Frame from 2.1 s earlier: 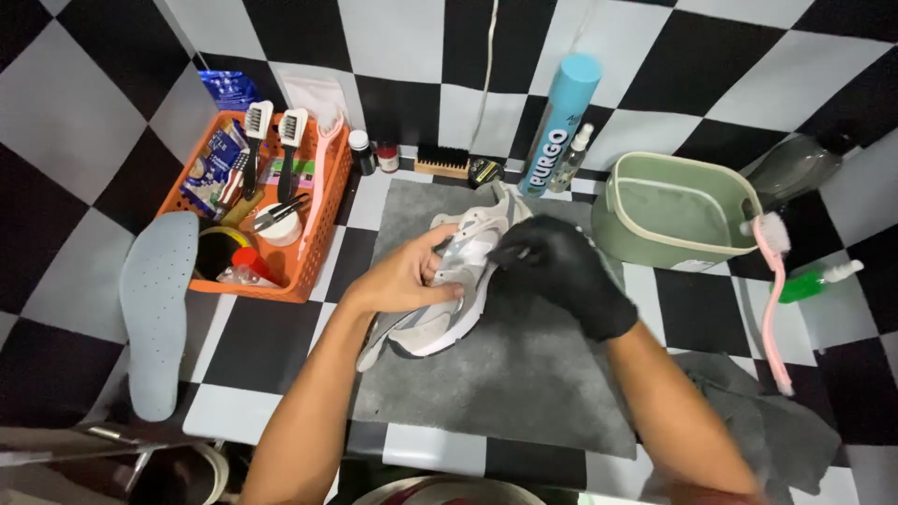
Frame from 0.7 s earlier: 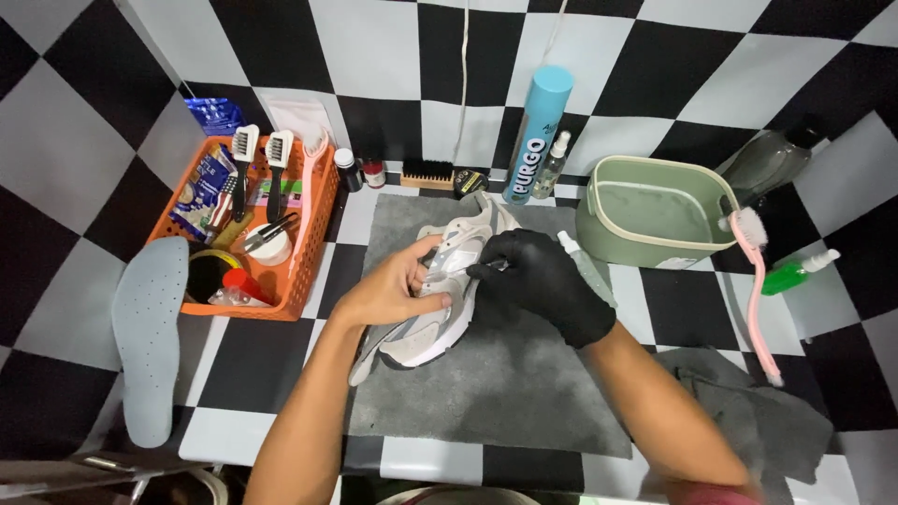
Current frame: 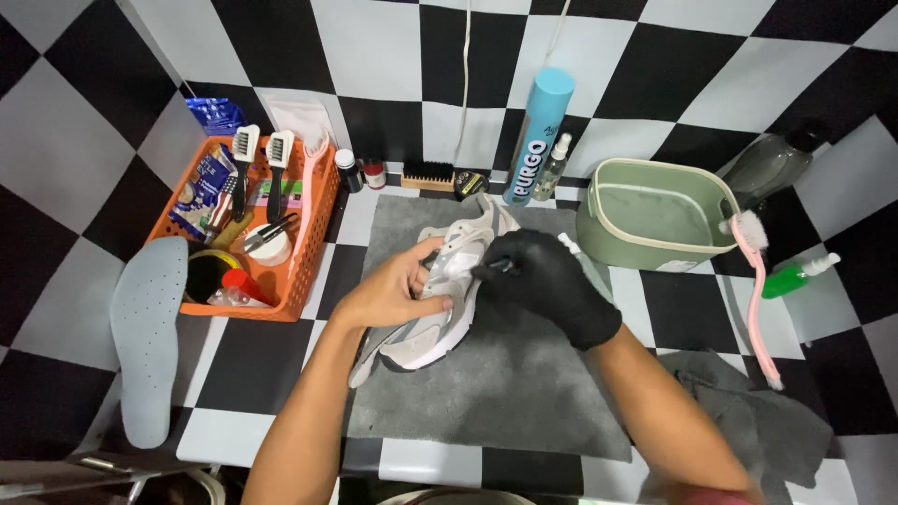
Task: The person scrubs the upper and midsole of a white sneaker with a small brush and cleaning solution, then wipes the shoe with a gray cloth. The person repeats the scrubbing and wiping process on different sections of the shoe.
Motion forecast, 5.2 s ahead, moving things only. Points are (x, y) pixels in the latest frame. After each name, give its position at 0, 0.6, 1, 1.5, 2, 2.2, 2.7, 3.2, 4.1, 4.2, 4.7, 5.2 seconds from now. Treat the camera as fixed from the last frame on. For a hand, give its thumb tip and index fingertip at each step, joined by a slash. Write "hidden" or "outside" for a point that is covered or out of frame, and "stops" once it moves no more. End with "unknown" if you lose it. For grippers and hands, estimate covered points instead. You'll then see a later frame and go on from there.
small clear toothbrush: (483, 268) (501, 242) (495, 246) (479, 265) (488, 249) (477, 268) (490, 249) (488, 255) (487, 254) (491, 248) (475, 271) (490, 249)
right hand: (480, 275)/(484, 264) (509, 242)/(516, 232) (500, 243)/(503, 238) (478, 274)/(482, 264) (493, 252)/(497, 246) (478, 276)/(483, 265) (501, 252)/(500, 250) (493, 261)/(493, 250) (493, 258)/(497, 250) (495, 249)/(499, 247) (478, 279)/(483, 272) (494, 251)/(500, 251)

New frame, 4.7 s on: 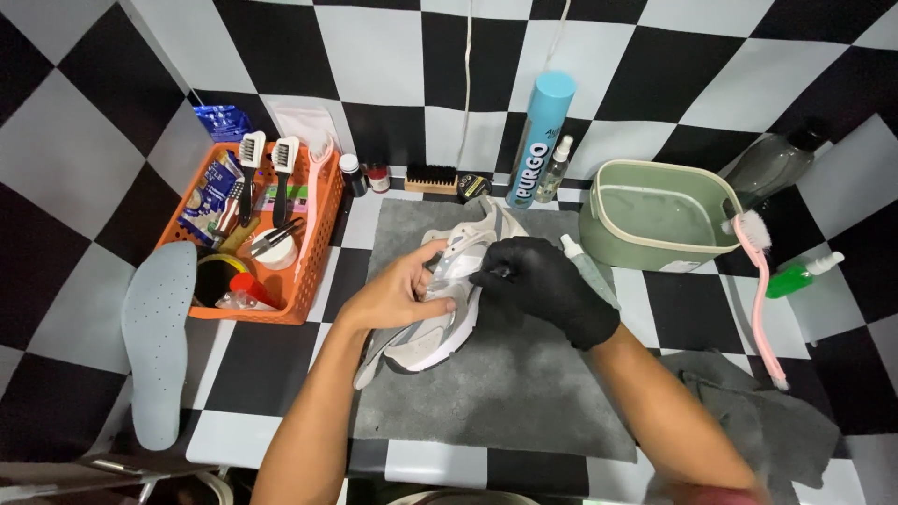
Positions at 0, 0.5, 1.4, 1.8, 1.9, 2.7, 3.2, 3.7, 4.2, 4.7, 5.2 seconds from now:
small clear toothbrush: (477, 275) (492, 253) (485, 266) (493, 250) (489, 258) (487, 263) (563, 222) (636, 219) (685, 221) (664, 214) (502, 255)
right hand: (480, 282)/(485, 275) (496, 254)/(502, 254) (483, 273)/(484, 262) (496, 251)/(502, 249) (496, 259)/(498, 258) (489, 267)/(492, 262) (584, 234)/(585, 221) (651, 214)/(650, 217) (692, 225)/(687, 232) (689, 214)/(674, 214) (514, 254)/(515, 249)

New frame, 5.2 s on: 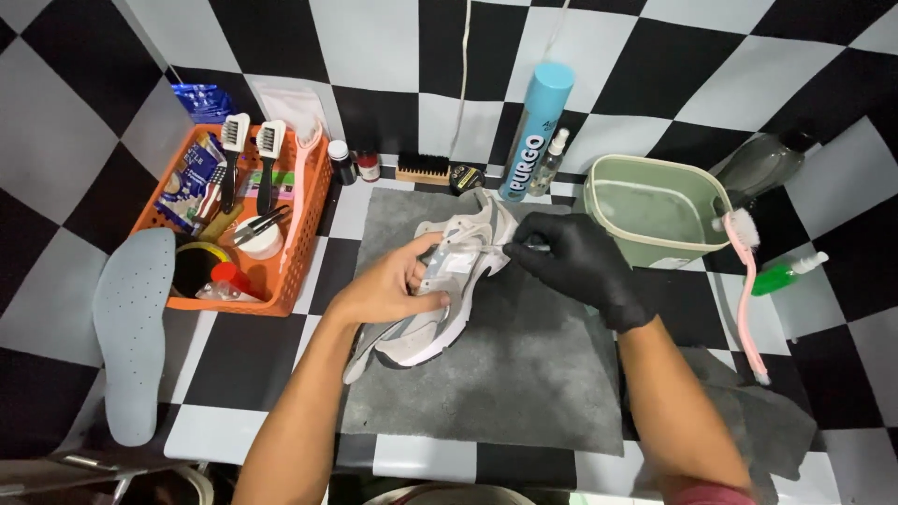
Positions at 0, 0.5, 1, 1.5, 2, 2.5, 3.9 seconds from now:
right hand: (510, 248)/(511, 242) (491, 272)/(490, 270) (501, 260)/(496, 256) (501, 253)/(499, 251) (509, 251)/(511, 247) (500, 260)/(499, 257) (505, 254)/(507, 246)

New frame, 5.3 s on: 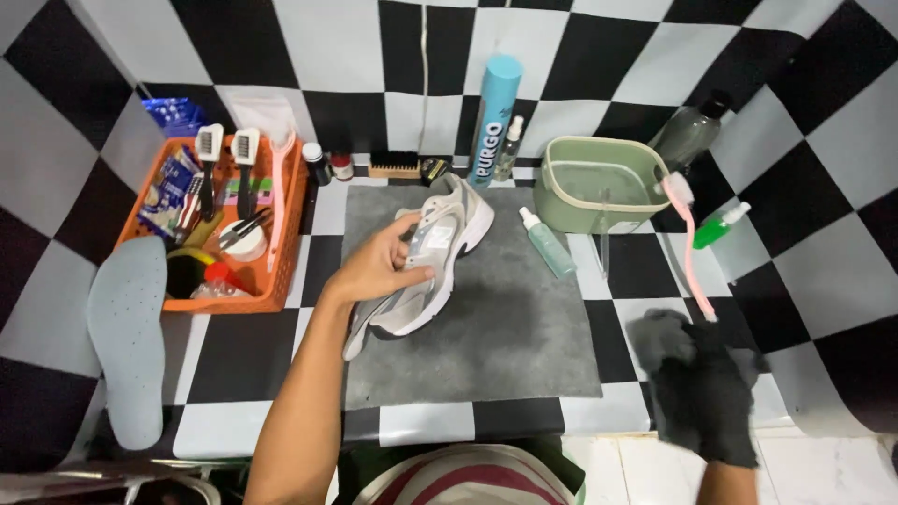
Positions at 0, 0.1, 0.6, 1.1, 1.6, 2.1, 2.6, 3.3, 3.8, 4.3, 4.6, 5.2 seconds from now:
white and gray sneaker: (427, 260) (426, 260) (415, 274) (413, 270) (413, 280) (410, 283) (410, 284) (422, 261) (433, 260) (428, 255) stops
small clear toothbrush: (605, 236) (605, 236) (605, 236) (605, 236) (605, 236) (605, 236) (605, 236) (605, 236) (605, 236) (609, 217) (620, 184) (608, 166)
dark gray wiping cloth: (688, 365) (682, 370) (457, 257) (437, 264) (419, 249) (429, 254) (421, 249) (518, 209) (655, 351) (661, 319) stops
left hand: (432, 273)/(427, 214) (431, 274)/(425, 215) (428, 278)/(420, 222) (440, 280)/(444, 216) (439, 282)/(430, 223) (434, 293)/(402, 191) (435, 294)/(397, 190) (424, 280)/(402, 190) (434, 281)/(421, 195) (421, 269)/(412, 203) (419, 264)/(413, 217) (421, 266)/(421, 228)
right hand: (682, 335)/(666, 325) (696, 359)/(687, 344) (453, 234)/(462, 189) (444, 250)/(427, 229) (421, 263)/(402, 225) (402, 248)/(437, 246) (407, 251)/(423, 231) (512, 206)/(515, 222) (626, 366)/(616, 366) (590, 242)/(618, 237) (625, 203)/(631, 188) (615, 167)/(617, 166)

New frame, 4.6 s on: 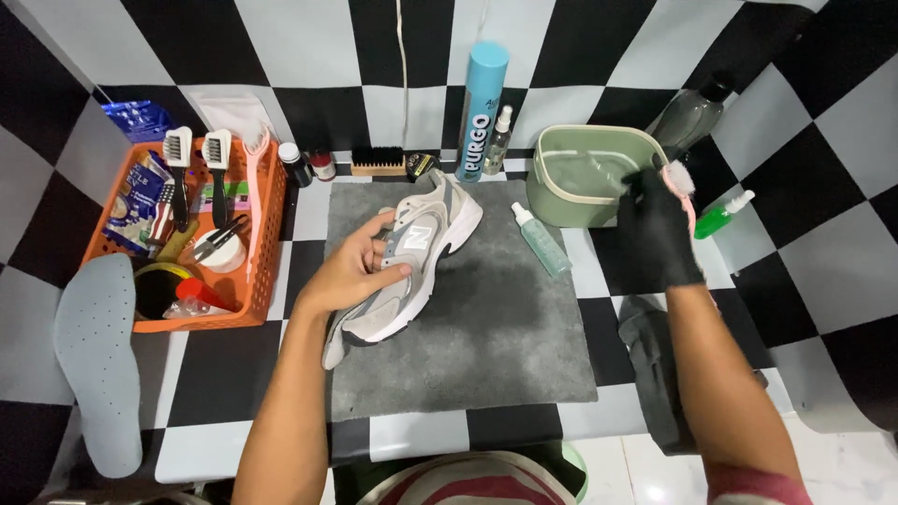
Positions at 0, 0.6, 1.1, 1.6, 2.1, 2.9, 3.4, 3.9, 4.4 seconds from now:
small clear toothbrush: (615, 180) (602, 158) (599, 202) (436, 238) (422, 240) (428, 238) (436, 226) stops
left hand: (403, 273)/(395, 221) (404, 276)/(403, 234) (411, 278)/(412, 234) (402, 279)/(402, 233) (403, 280)/(400, 228) (404, 277)/(404, 220) (402, 278)/(402, 222) stops
right hand: (621, 197)/(628, 181) (609, 157)/(612, 155) (624, 214)/(629, 214) (448, 236)/(447, 227) (440, 251)/(441, 242) (443, 247)/(443, 240) (446, 243)/(449, 238) (445, 238)/(445, 235) (447, 239)/(448, 231)

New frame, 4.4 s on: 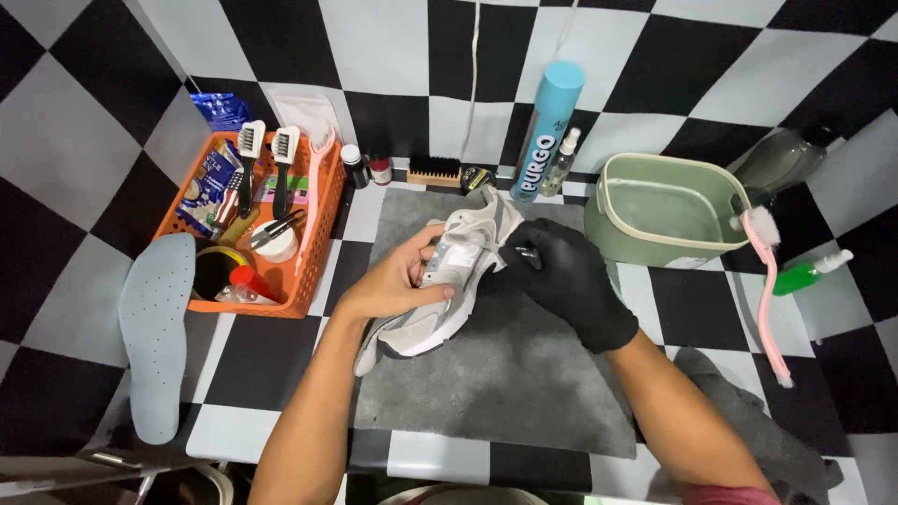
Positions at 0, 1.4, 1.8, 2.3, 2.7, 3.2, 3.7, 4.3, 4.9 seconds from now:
small clear toothbrush: (500, 250) (489, 256) (486, 256) (488, 252) (483, 268) (481, 259) (484, 258) (484, 260) (490, 253)
right hand: (500, 260)/(502, 251) (492, 263)/(489, 258) (486, 267)/(485, 266) (489, 266)/(487, 261) (487, 280)/(488, 269) (483, 267)/(485, 265) (486, 269)/(482, 262) (485, 267)/(489, 265) (497, 261)/(499, 261)

